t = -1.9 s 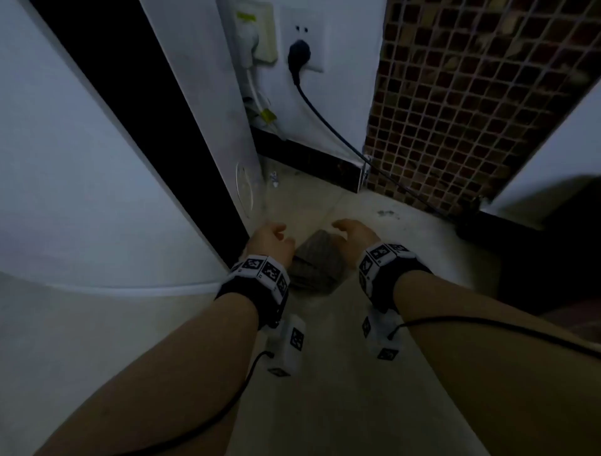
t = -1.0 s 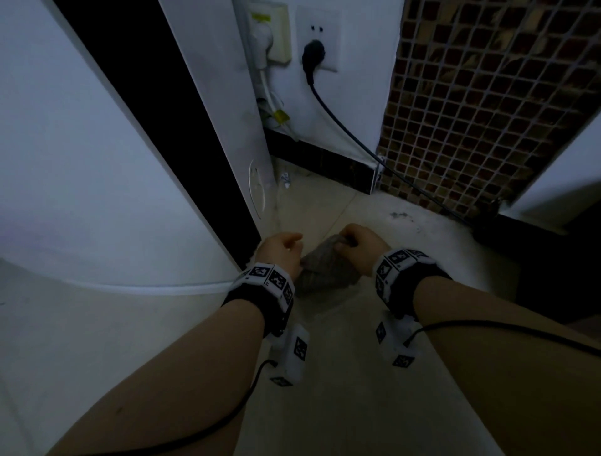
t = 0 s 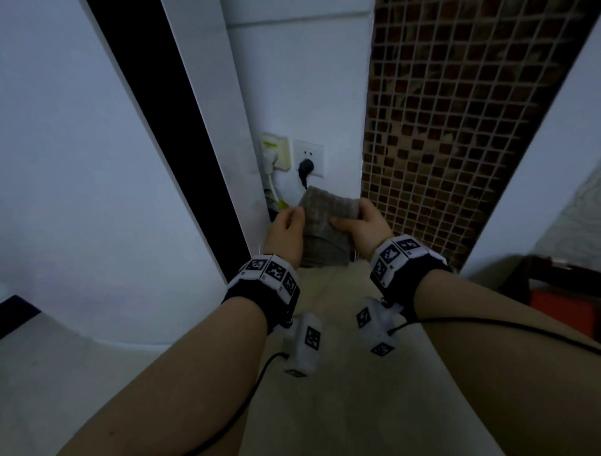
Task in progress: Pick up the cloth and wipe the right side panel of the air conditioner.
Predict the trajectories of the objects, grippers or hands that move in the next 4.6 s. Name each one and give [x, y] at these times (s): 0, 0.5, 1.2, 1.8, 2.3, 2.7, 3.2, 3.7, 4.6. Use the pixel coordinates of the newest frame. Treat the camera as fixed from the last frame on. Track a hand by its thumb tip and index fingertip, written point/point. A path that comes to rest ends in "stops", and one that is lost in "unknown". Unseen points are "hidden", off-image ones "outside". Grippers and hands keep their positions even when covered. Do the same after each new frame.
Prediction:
gray folded cloth: [327, 228] outside hidden hidden hidden hidden hidden hidden hidden
left hand: [299, 202]/[302, 204] outside unknown
right hand: [329, 214]/[338, 205] outside unknown

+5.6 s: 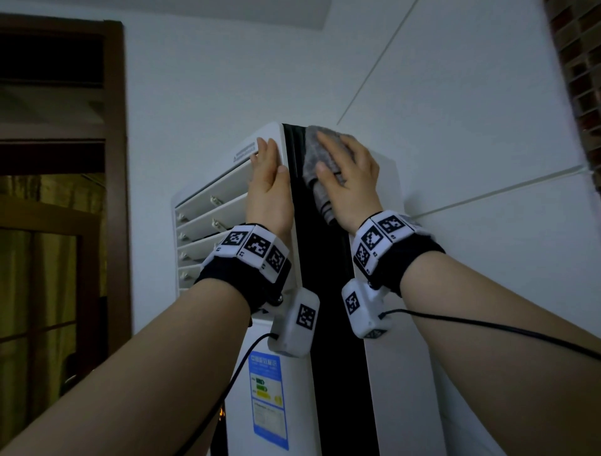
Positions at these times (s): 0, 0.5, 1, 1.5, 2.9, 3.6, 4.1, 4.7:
gray folded cloth: [316, 165] [339, 167] [348, 170] [356, 166] [364, 175] [364, 170] [373, 166] [379, 170]
left hand: [280, 172]/[267, 146] [287, 171]/[273, 128] [306, 158]/[290, 121] [321, 153]/[301, 116] [336, 134]/[326, 121] [342, 145]/[332, 120] [342, 149]/[338, 126] [342, 149]/[339, 130]
right hand: [324, 162]/[327, 134] [341, 163]/[350, 141] [354, 166]/[359, 144] [360, 163]/[364, 143] [362, 172]/[361, 152] [366, 168]/[366, 148] [378, 162]/[381, 144] [380, 162]/[382, 150]

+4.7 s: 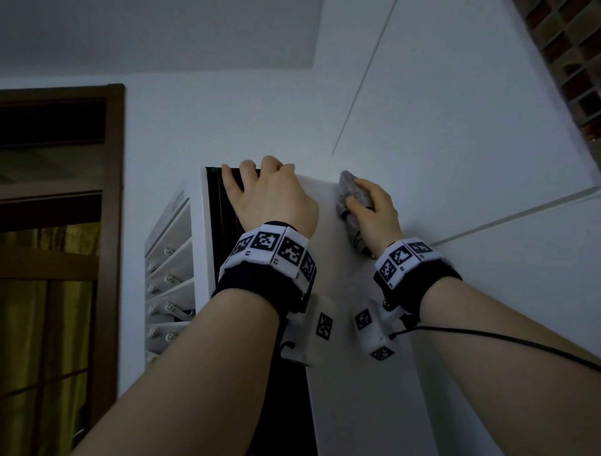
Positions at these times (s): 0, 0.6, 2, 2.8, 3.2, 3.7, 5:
gray folded cloth: [349, 205] [358, 221] [347, 245] [324, 258] [319, 267] [314, 266] [261, 328]
left hand: [290, 187]/[289, 166] [290, 186]/[289, 161] [290, 215]/[282, 169] [273, 227]/[252, 184] [262, 235]/[244, 187] [255, 246]/[235, 198] [213, 309]/[200, 261]
right hand: [348, 196]/[352, 182] [360, 212]/[364, 199] [351, 237]/[358, 216] [322, 260]/[331, 232] [312, 268]/[319, 239] [312, 264]/[321, 237] [252, 336]/[261, 297]

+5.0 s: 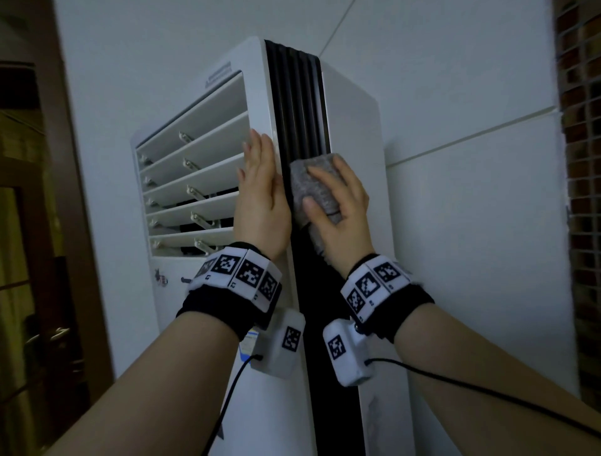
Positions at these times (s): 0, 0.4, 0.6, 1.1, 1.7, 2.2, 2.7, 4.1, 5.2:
gray folded cloth: [312, 194] [324, 215] [323, 223] [337, 223] [351, 214] [360, 205] [362, 201] [372, 186] [378, 210]
left hand: [271, 177]/[257, 135] [271, 189]/[260, 145] [271, 190]/[260, 146] [272, 191]/[259, 149] [302, 166]/[286, 117] [324, 168]/[314, 125] [339, 168]/[328, 125] [341, 175]/[332, 130] [341, 176]/[335, 132]
right hand: [306, 198]/[312, 170] [317, 217]/[323, 191] [313, 229]/[320, 202] [339, 220]/[345, 197] [351, 215]/[358, 194] [364, 202]/[367, 184] [365, 203]/[368, 184] [370, 189]/[375, 172] [379, 211]/[385, 196]

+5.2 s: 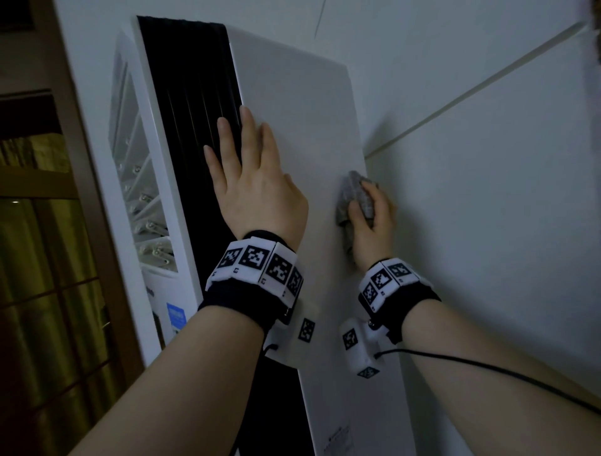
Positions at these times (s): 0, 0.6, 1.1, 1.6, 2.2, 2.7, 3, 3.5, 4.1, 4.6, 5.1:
gray folded cloth: [352, 202] [339, 215] [345, 218] [327, 232] [325, 235] [307, 247] [300, 257] [292, 267] [258, 289] [272, 292] [246, 315]
left hand: [275, 170]/[256, 117] [276, 185]/[257, 133] [273, 197]/[260, 152] [265, 208]/[248, 157] [253, 224]/[235, 175] [229, 235]/[200, 182] [203, 250]/[171, 198] [192, 274]/[171, 226] [188, 294]/[181, 247] [190, 304]/[184, 257] [196, 320]/[187, 269]
right hand: [351, 204]/[361, 184] [336, 221]/[345, 198] [346, 222]/[355, 198] [326, 237]/[337, 210] [323, 238]/[334, 212] [302, 252]/[314, 222] [292, 263]/[305, 233] [289, 270]/[302, 239] [251, 294]/[264, 259] [261, 293]/[273, 263] [231, 332]/[240, 296]

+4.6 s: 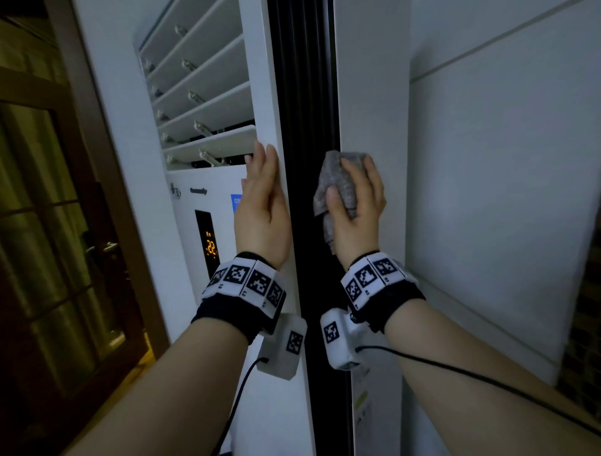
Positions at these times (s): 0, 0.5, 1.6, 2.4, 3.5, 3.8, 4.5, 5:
gray folded cloth: [335, 188] [318, 203] [363, 212] [376, 208] [389, 193] [393, 199] [393, 213] [390, 218]
left hand: [267, 191]/[264, 149] [270, 206]/[266, 160] [309, 196]/[295, 148] [348, 193]/[329, 146] [359, 183]/[343, 140] [356, 183]/[341, 142] [354, 186]/[339, 142] [345, 193]/[332, 149]
right hand: [328, 187]/[338, 164] [304, 216]/[313, 187] [363, 215]/[371, 193] [377, 210]/[386, 186] [388, 196]/[393, 178] [394, 199]/[401, 182] [392, 215]/[399, 198] [392, 217]/[400, 203]

